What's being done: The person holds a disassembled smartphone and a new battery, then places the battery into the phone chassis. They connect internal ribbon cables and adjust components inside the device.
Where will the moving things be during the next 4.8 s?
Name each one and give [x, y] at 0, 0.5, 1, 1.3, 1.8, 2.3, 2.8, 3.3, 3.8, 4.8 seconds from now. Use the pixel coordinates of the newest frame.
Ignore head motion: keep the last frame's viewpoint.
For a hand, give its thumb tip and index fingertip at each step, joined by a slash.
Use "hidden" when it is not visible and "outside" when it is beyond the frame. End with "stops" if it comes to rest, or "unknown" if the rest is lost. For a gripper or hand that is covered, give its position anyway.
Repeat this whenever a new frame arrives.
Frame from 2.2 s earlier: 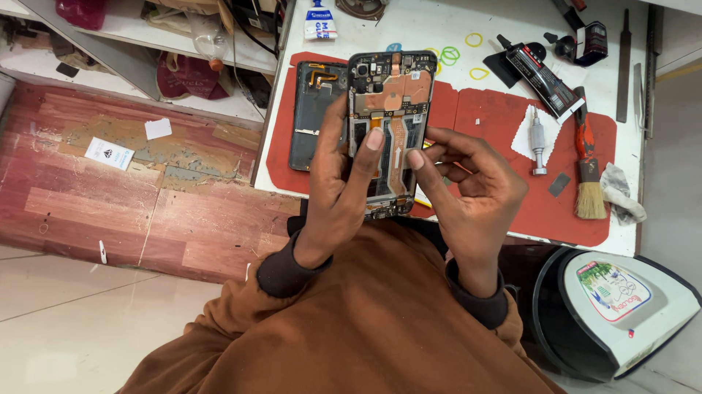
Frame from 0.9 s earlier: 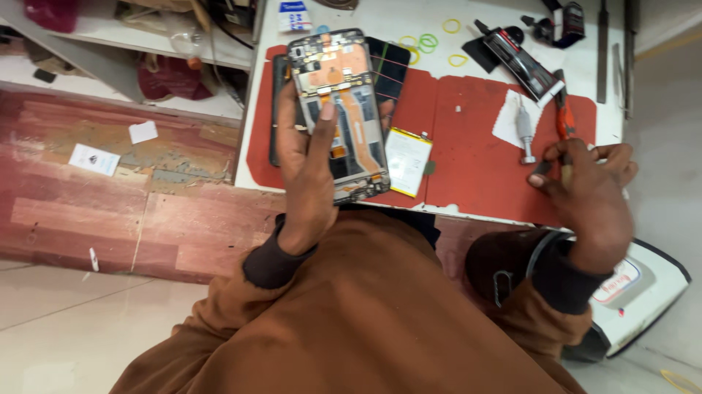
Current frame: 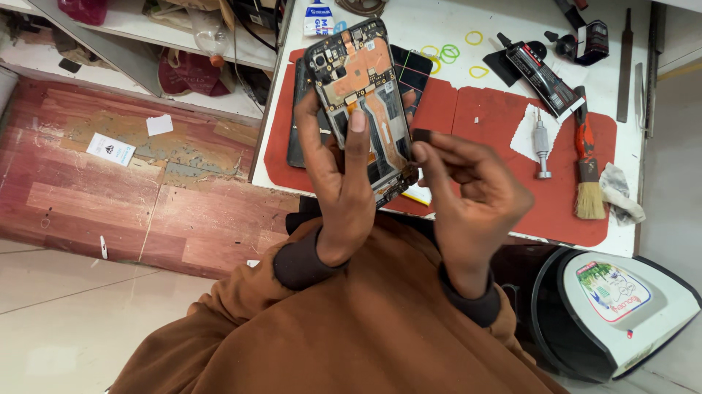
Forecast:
open smartphone chassis with exposed circuitry: [362, 113] [368, 113] [372, 114] [374, 118] [371, 127] [384, 134] [375, 132] [375, 129] [387, 135] [368, 124]
small flat dark scraper blade: [421, 136] [399, 140] hidden hidden hidden hidden hidden hidden [420, 153] hidden
left hand: [357, 116]/[339, 84] [367, 143]/[342, 114] [378, 155]/[355, 129] [381, 160]/[358, 133] [378, 168]/[352, 145] [384, 171]/[360, 148] [380, 168]/[357, 146] [381, 169]/[361, 148] [384, 169]/[362, 145] [374, 161]/[350, 130]
right hand: [427, 146]/[442, 130] [402, 150]/[417, 142] [393, 160]/[400, 155] [396, 155]/[406, 157] [423, 146]/[445, 137] [403, 159]/[414, 158] [396, 157]/[412, 159] [400, 138]/[413, 134] [396, 136]/[410, 125] [395, 132]/[405, 130]

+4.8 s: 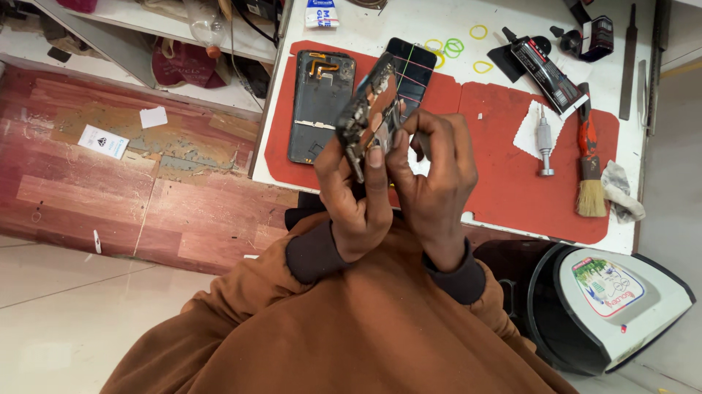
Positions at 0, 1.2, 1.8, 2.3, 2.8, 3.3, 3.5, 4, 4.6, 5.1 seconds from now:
open smartphone chassis with exposed circuitry: [371, 120] [369, 114] [362, 112] [362, 109] [359, 116] [354, 128] [357, 141] [355, 153] [358, 154] [360, 159]
small flat dark scraper blade: hidden [423, 142] [415, 168] [413, 154] [443, 152] [459, 145] [418, 159] [398, 145] [400, 145] [400, 151]
left hand: [376, 159]/[352, 127] [366, 135]/[345, 102] [365, 140]/[340, 104] [363, 136]/[340, 102] [397, 131]/[333, 76] [393, 127]/[348, 83] [382, 124]/[362, 100] [376, 122]/[348, 83] [379, 125]/[350, 89] [387, 130]/[358, 94]
right hand: [399, 129]/[409, 127] [401, 131]/[407, 129] [395, 145]/[405, 138] [397, 136]/[403, 131] [413, 142]/[413, 135] [461, 148]/[485, 111] [426, 162]/[433, 150] [405, 158]/[418, 149] [410, 155]/[416, 139] [416, 155]/[415, 142]

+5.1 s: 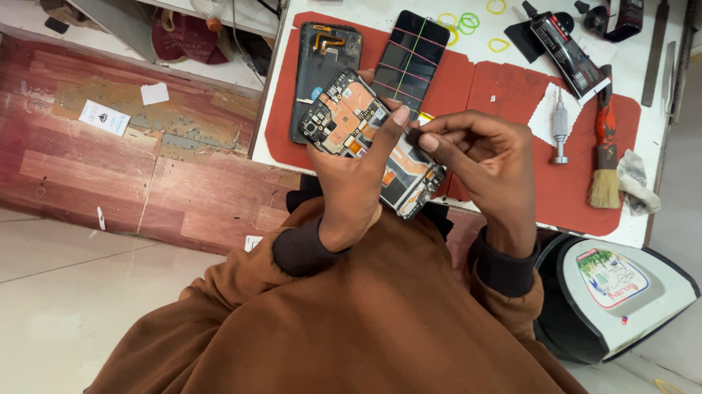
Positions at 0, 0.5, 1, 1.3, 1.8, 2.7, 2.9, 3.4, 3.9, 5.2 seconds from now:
left hand: [402, 113]/[371, 74] [406, 113]/[376, 78] [402, 108]/[372, 66] [404, 109]/[374, 69] [405, 112]/[375, 74] [407, 112]/[377, 71] [407, 111]/[380, 74] [407, 111]/[379, 72] [410, 115]/[384, 80] [402, 127]/[379, 83]

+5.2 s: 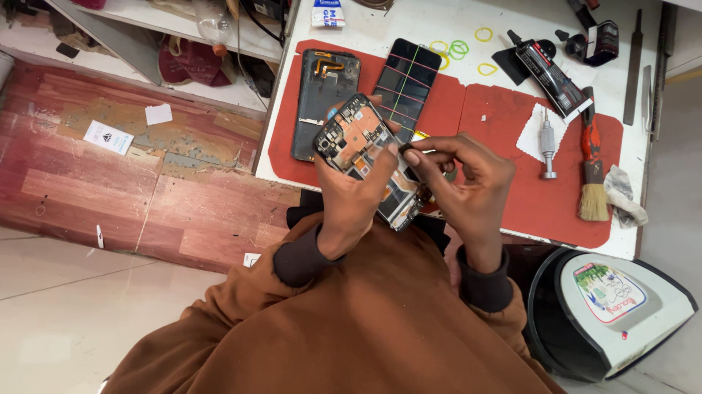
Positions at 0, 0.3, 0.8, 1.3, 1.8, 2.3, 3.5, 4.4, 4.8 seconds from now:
left hand: [396, 143]/[374, 102] [395, 151]/[374, 107] [394, 151]/[378, 108] [394, 143]/[381, 103] [395, 144]/[380, 105] [383, 131]/[381, 101] [376, 132]/[385, 111] [364, 123]/[373, 106] [373, 125]/[379, 106]
right hand: [411, 155]/[418, 145] [415, 161]/[419, 151] [418, 163]/[424, 161] [422, 163]/[427, 149] [414, 163]/[424, 153] [403, 156]/[412, 150] [415, 158]/[418, 145] [394, 154]/[404, 139] [399, 152]/[410, 142]

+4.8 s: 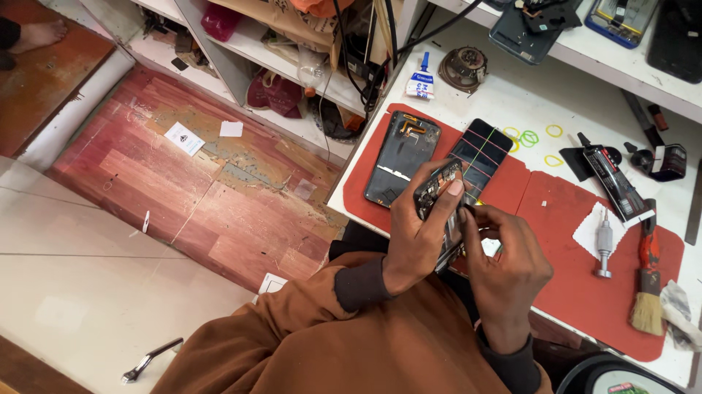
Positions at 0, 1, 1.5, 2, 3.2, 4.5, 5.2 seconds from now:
open smartphone chassis with exposed circuitry: [443, 211] [439, 223] [440, 221] [443, 226] [443, 232] [446, 223] [442, 220]
small flat dark scraper blade: hidden [465, 221] [470, 226] [467, 229] [469, 240] hidden hidden
left hand: [454, 187]/[460, 172] [458, 192]/[463, 179] [458, 192]/[462, 179] [462, 196]/[466, 187] [465, 202]/[472, 193] [469, 199]/[471, 187] [463, 196]/[466, 181]
right hand: [467, 215]/[480, 209] [473, 226]/[475, 214] [475, 234]/[486, 224] [469, 237]/[473, 230] [472, 248]/[479, 241] [465, 242]/[476, 234] [468, 234]/[475, 222]

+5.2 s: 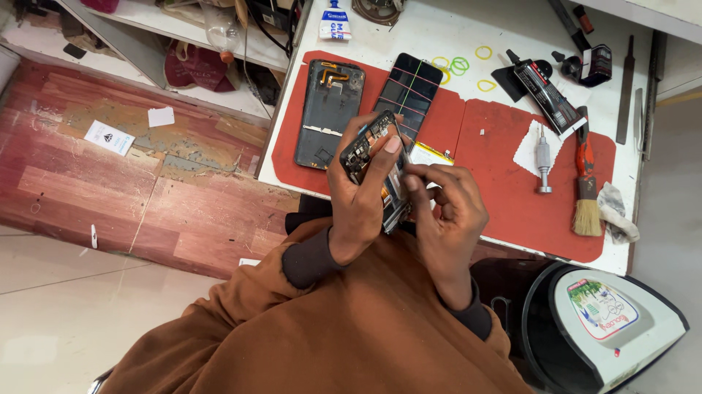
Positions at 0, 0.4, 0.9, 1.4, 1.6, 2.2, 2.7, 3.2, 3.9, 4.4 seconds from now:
small flat dark scraper blade: hidden [414, 170] [415, 163] [414, 160] [411, 162] [414, 159] [428, 164] [414, 168] [410, 166] [405, 161]
right hand: [409, 179]/[414, 165] [417, 181]/[427, 164] [418, 175]/[426, 158] [419, 170]/[422, 155] [419, 170]/[422, 155] [420, 170]/[426, 157] [431, 171]/[442, 154] [416, 178]/[427, 168] [414, 173]/[426, 162] [406, 165]/[416, 149]

